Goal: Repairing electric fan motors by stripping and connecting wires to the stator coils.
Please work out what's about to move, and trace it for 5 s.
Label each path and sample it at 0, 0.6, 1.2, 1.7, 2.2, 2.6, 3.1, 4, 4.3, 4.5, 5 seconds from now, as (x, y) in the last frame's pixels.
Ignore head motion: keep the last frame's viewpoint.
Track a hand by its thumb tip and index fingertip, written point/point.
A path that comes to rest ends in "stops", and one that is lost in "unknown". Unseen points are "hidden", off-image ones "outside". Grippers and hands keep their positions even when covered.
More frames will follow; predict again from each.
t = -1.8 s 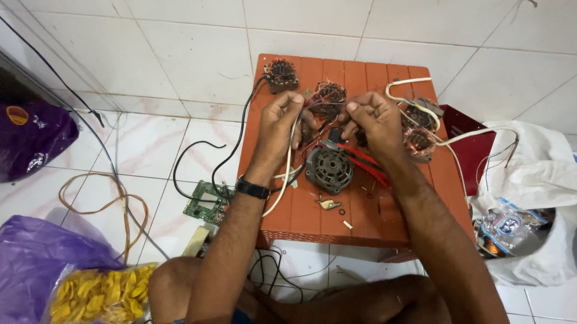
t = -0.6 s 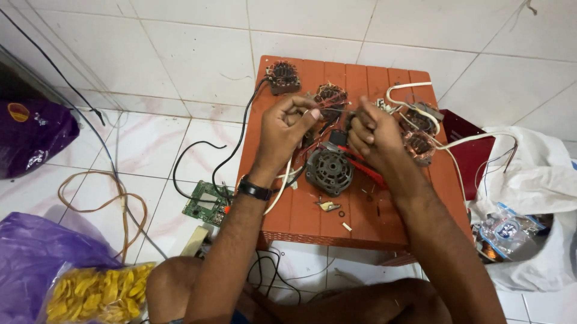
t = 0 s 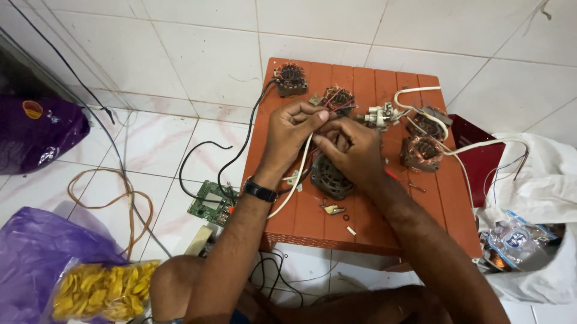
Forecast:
white power cord with thin motor lead wires: (309, 140) (311, 147) (310, 147) (312, 150) (315, 152) (316, 149) stops
left hand: (325, 114)/(324, 111) (330, 125)/(325, 107) (327, 123)/(322, 108) (330, 123)/(326, 114) (337, 128)/(333, 119) (333, 125)/(330, 117) stops
right hand: (314, 139)/(321, 129) (344, 117)/(337, 127) (336, 126)/(336, 122) (349, 114)/(343, 133) (356, 113)/(352, 139) (349, 120)/(348, 125) (343, 119)/(343, 120) (342, 120)/(343, 128) (351, 113)/(347, 141) (350, 116)/(343, 122) (347, 120)/(347, 125)

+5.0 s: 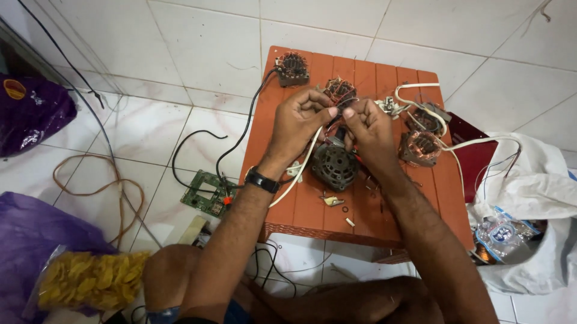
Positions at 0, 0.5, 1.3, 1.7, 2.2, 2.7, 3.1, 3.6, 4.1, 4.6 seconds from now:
left hand: (334, 112)/(328, 105) (334, 113)/(329, 106) (326, 105)/(322, 99) (326, 104)/(322, 99) (329, 107)/(326, 102) (332, 109)/(329, 103) (325, 103)/(321, 97) stops
right hand: (349, 109)/(349, 115) (354, 103)/(351, 130) (352, 116)/(345, 106) (344, 113)/(343, 110) (350, 106)/(348, 122) (349, 120)/(349, 120) (378, 90)/(376, 93) (365, 91)/(369, 86) (363, 98)/(366, 97) (376, 94)/(371, 110)

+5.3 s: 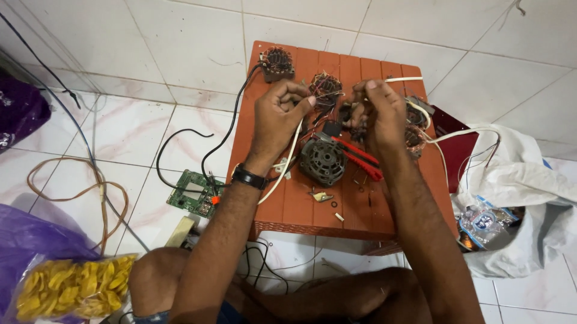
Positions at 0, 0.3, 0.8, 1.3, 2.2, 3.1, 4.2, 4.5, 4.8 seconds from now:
left hand: (311, 99)/(307, 94) (313, 102)/(308, 96) (317, 105)/(312, 99) (318, 109)/(315, 102) (317, 109)/(314, 101) (320, 112)/(318, 105) (317, 109)/(315, 103) stops
right hand: (370, 84)/(360, 88) (355, 94)/(354, 86) (359, 90)/(364, 101) (365, 90)/(369, 112) (366, 87)/(363, 90) (372, 80)/(376, 109) (369, 85)/(369, 86) (372, 82)/(371, 93) (372, 81)/(372, 100)

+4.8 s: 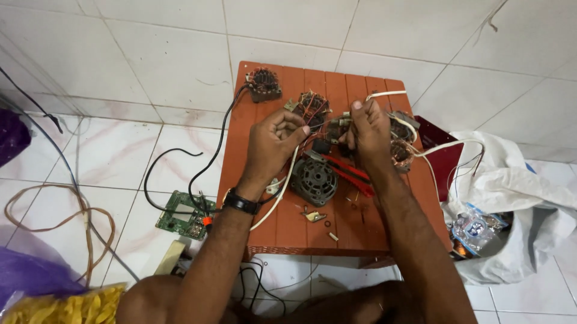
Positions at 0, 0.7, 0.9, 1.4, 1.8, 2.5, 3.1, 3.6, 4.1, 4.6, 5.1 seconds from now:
right hand: (358, 102)/(359, 119) (351, 106)/(364, 130) (361, 103)/(366, 128) (364, 107)/(357, 114) (345, 111)/(342, 101) (337, 119)/(336, 122) (351, 106)/(357, 126) (348, 106)/(349, 94) (343, 114)/(344, 105) (337, 115)/(340, 110) (350, 109)/(350, 121)

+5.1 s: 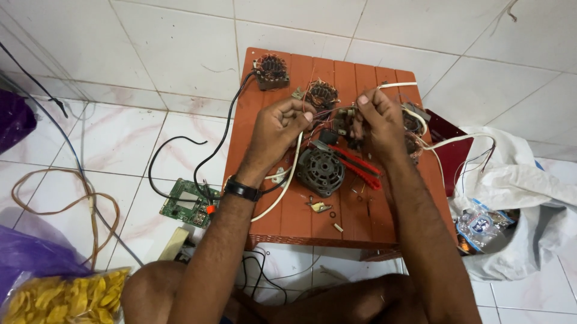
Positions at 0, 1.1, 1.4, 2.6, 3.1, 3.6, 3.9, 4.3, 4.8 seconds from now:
left hand: (310, 117)/(313, 111) (306, 112)/(309, 107) (304, 110)/(308, 105) (299, 104)/(301, 99) (295, 102)/(303, 101) (314, 120)/(322, 120) (315, 122)/(324, 123) (316, 122)/(324, 124) (317, 123)/(324, 128)
right hand: (363, 95)/(361, 108) (361, 100)/(361, 103) (359, 99)/(357, 105) (356, 99)/(352, 115) (379, 90)/(359, 105) (357, 100)/(354, 79) (360, 100)/(358, 84) (355, 103)/(355, 85) (340, 107)/(343, 96)

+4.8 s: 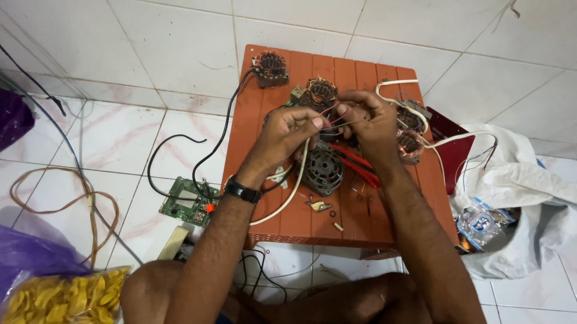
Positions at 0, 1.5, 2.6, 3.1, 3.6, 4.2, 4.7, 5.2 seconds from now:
white power cord with thin motor lead wires: (307, 144) (300, 145) (287, 155) (281, 161) (280, 162) (289, 152) (293, 161) (290, 163)
left hand: (319, 121)/(326, 126) (315, 112)/(318, 109) (298, 106)/(300, 104) (292, 108)/(296, 108) (290, 112)/(293, 114) (298, 108)/(301, 107) (303, 118)/(306, 113) (299, 117)/(301, 109)
right hand: (341, 106)/(345, 94) (424, 83)/(418, 105) (361, 297)/(358, 281) outside outside outside unknown

